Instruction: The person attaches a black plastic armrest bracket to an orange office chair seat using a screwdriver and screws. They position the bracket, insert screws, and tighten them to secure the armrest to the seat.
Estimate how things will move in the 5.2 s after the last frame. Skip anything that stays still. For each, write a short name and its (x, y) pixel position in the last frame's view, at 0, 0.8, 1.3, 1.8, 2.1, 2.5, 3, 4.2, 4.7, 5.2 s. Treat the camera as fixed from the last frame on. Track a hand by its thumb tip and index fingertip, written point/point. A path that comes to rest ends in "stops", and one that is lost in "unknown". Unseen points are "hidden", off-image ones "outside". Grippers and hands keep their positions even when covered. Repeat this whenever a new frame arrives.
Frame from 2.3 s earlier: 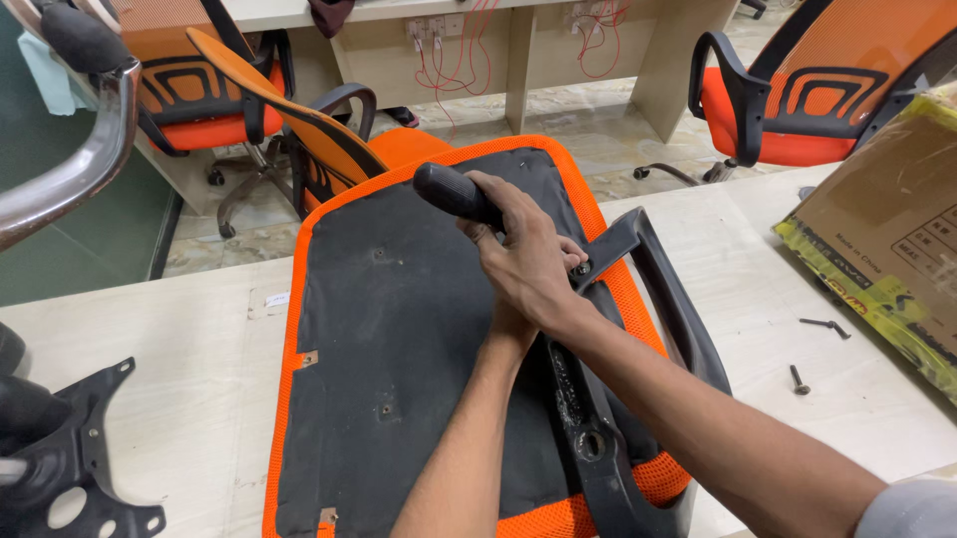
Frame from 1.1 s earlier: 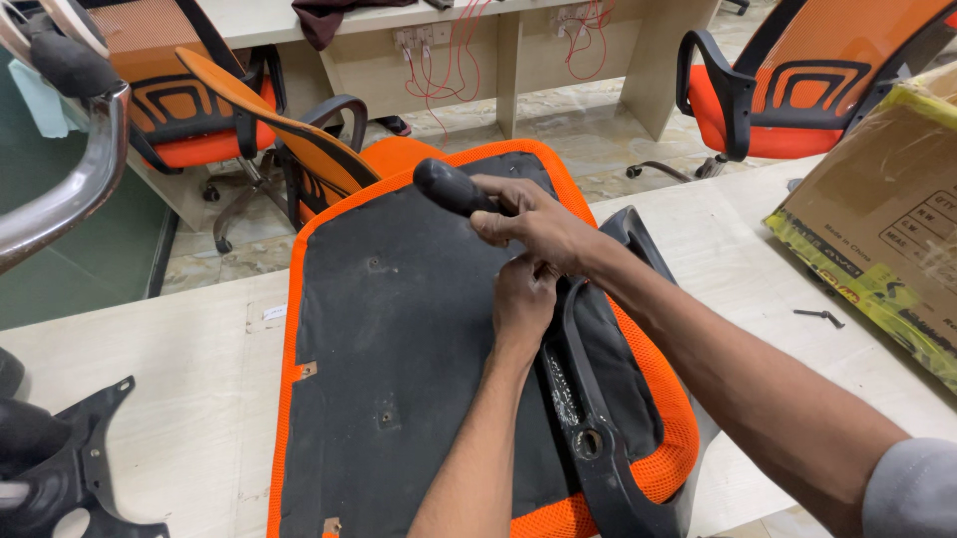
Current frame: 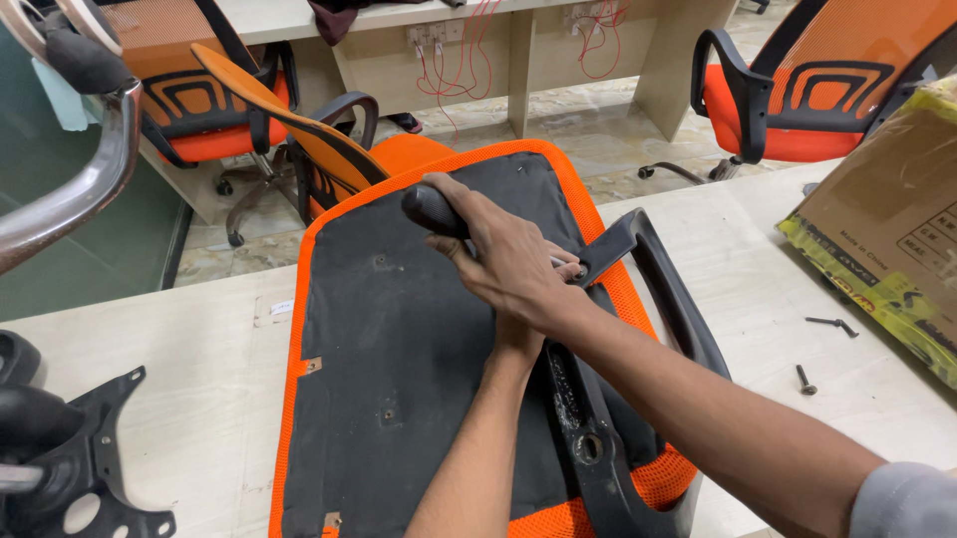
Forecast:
black-handled screwdriver: (456, 221) (476, 205) (468, 216) (459, 196) (502, 208) (578, 242) (559, 310) (602, 419) (698, 441) (749, 346)
orange chair seat with black underside: (456, 351) (456, 351) (456, 351) (456, 351) (456, 351) (456, 351) (456, 351) (453, 415) (459, 410) (445, 411)
black plastic armrest: (576, 366) (576, 369) (582, 379) (584, 383) (579, 381) (570, 373) (589, 381) (626, 484) (598, 397) (572, 395)
left hand: (576, 267)/(572, 262) (577, 268)/(568, 239) (577, 310)/(552, 288) (586, 299)/(535, 270) (590, 310)/(533, 268) (530, 310)/(522, 302) (524, 517)/outside (489, 455)/(524, 415) (489, 465)/(526, 424) (495, 455)/(533, 416)
right hand: (433, 244)/(437, 179) (448, 216)/(463, 164) (444, 225)/(453, 168) (440, 213)/(462, 161) (483, 216)/(502, 167) (566, 253)/(582, 232) (536, 346)/(581, 304) (566, 477)/(587, 406) (616, 465)/(661, 471) (693, 349)/(723, 356)

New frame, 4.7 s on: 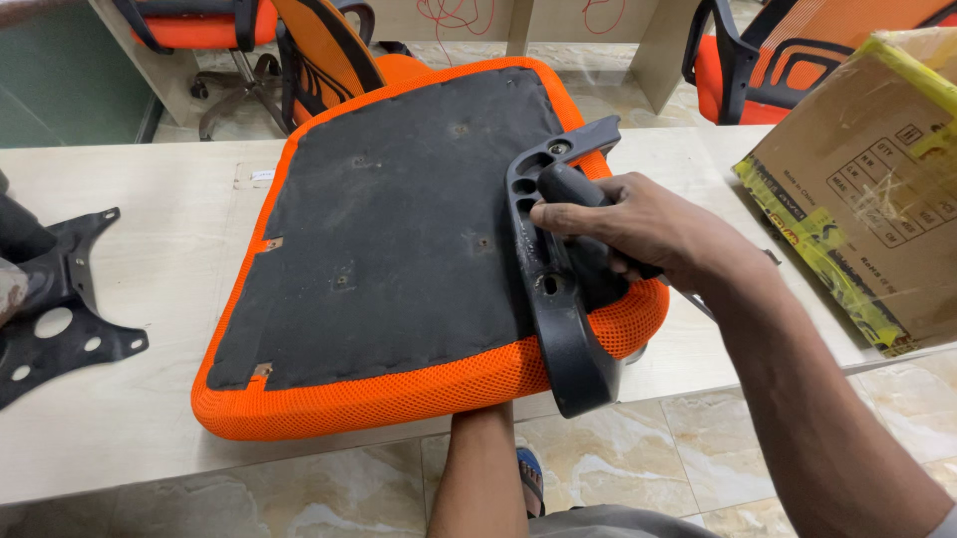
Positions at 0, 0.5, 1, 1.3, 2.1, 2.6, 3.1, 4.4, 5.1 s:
black-handled screwdriver: (598, 209) (667, 210) (641, 339) (634, 399) outside outside outside outside (549, 505)
orange chair seat with black underside: (419, 247) (406, 247) (410, 253) (401, 268) (410, 346) (374, 348) (354, 347) (404, 310) (409, 313)
black plastic armrest: (538, 247) (518, 246) (510, 256) (502, 289) (492, 376) (502, 418) (443, 456) (379, 401) (389, 408)
left hand: (439, 291)/(475, 269) (445, 284)/(482, 264) (453, 292)/(493, 274) (430, 336)/(477, 315) (371, 447)/(441, 417) (323, 431)/(396, 416) (313, 411)/(381, 402) (246, 334)/(214, 344) (380, 423)/(377, 373)
right hand: (533, 218)/(570, 248) (622, 209)/(647, 224) (612, 292)/(633, 320) (608, 334)/(619, 376) (607, 494)/(611, 528) outside (528, 495)/(510, 518) (416, 458)/(414, 476) (514, 472)/(554, 461)

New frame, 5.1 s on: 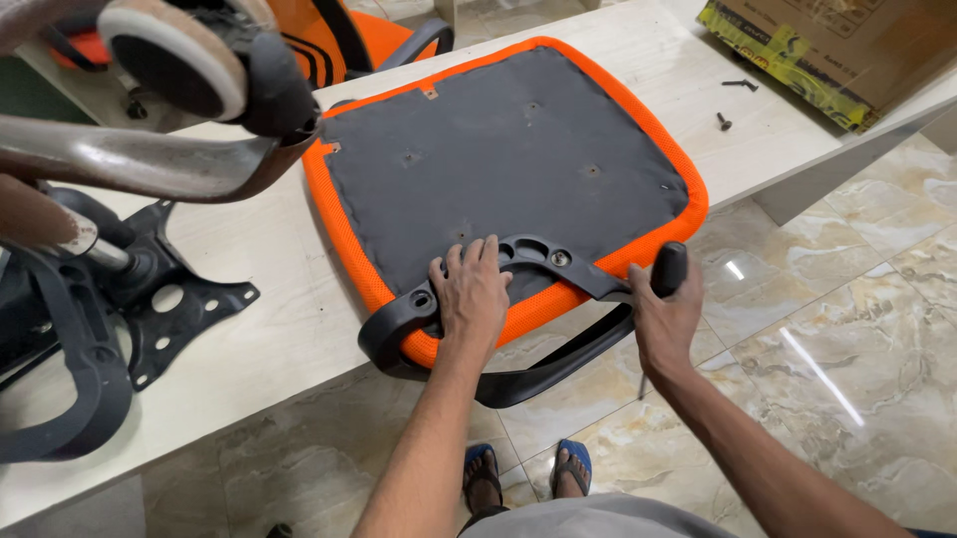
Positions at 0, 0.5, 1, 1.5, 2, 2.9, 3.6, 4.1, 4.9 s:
black-handled screwdriver: (665, 284) (647, 294) (641, 159) (600, 159) (606, 167) (580, 165) (574, 163) (566, 167) (575, 163)
orange chair seat with black underside: (496, 187) (513, 195) (519, 172) stops
black plastic armrest: (511, 262) (514, 260) (495, 283) (498, 280) (504, 275) (497, 270) (495, 263) stops
left hand: (509, 274)/(492, 237) (503, 265)/(493, 234) (527, 232)/(531, 216) (533, 234)/(538, 222) (542, 243)/(553, 222) (570, 247)/(568, 239) stops
right hand: (631, 269)/(657, 255) (609, 289)/(619, 292) (649, 87)/(646, 108) (599, 110)/(600, 112) (600, 130)/(602, 125) (571, 113)/(551, 134) (557, 99)/(550, 129) (540, 128)/(565, 137) (557, 144)/(564, 135)

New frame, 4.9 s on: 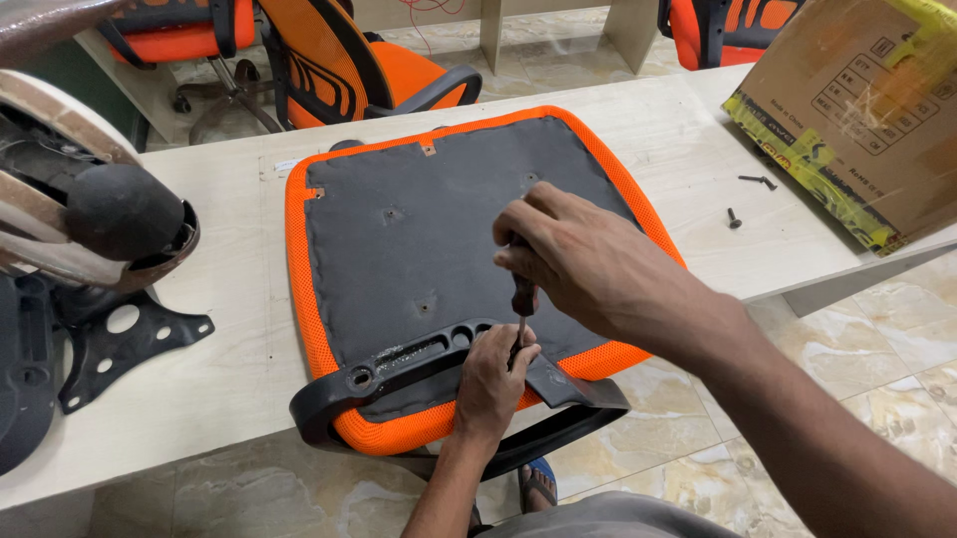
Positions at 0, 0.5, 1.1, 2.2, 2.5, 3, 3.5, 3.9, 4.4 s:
right hand: (504, 264)/(518, 250) (489, 250)/(522, 225) (492, 281)/(482, 243) (526, 246)/(524, 200) (546, 283)/(501, 250) (532, 266)/(502, 248) (526, 271)/(507, 237) (535, 297)/(480, 229) (526, 304)/(483, 256)

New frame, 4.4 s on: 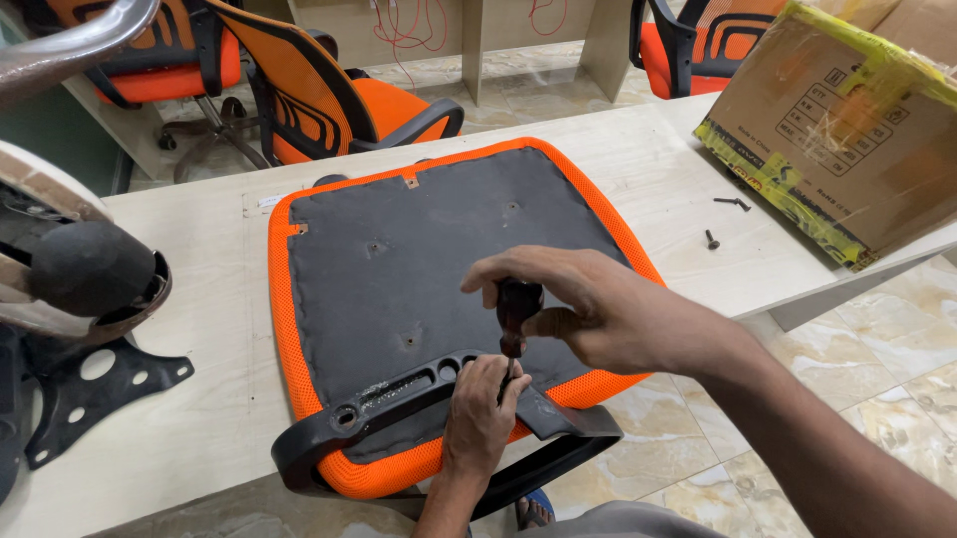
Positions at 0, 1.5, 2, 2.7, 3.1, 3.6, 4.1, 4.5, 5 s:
black-handled screwdriver: (514, 318) (528, 313) (531, 316) (528, 333) (520, 311) (539, 313) (540, 319) (524, 324) (520, 316)
right hand: (509, 338)/(466, 290) (512, 315)/(484, 273) (509, 294)/(529, 279) (502, 325)/(477, 285) (509, 289)/(525, 266) (509, 270)/(531, 254) (520, 262)/(507, 259) (512, 348)/(480, 285) (491, 280)/(528, 264)

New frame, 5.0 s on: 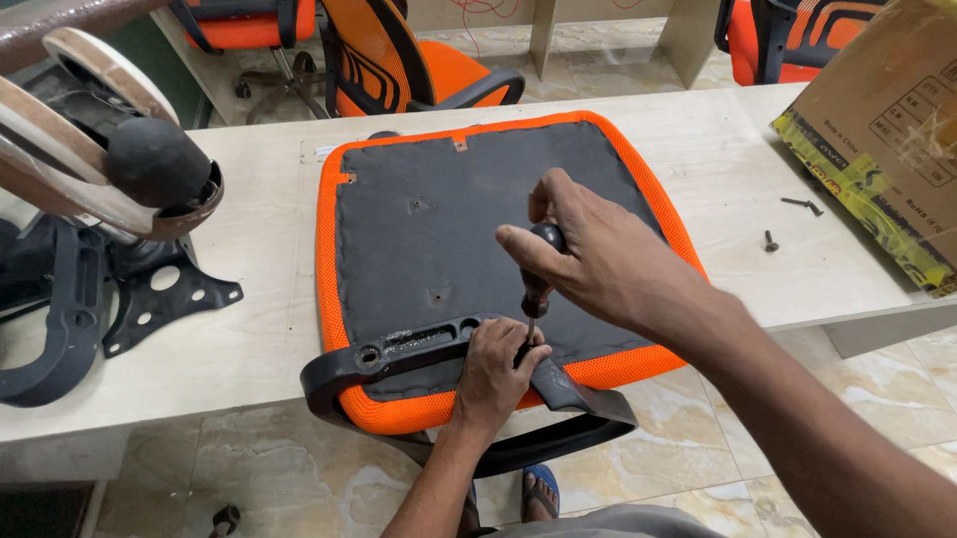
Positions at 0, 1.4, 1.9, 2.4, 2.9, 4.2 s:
black-handled screwdriver: (538, 281) (541, 295) (544, 299) (542, 277) (519, 281) (547, 297)
right hand: (513, 241)/(552, 231) (512, 235)/(519, 261) (537, 261)/(513, 263) (535, 246)/(530, 221) (488, 219)/(494, 217) (504, 231)/(491, 257)

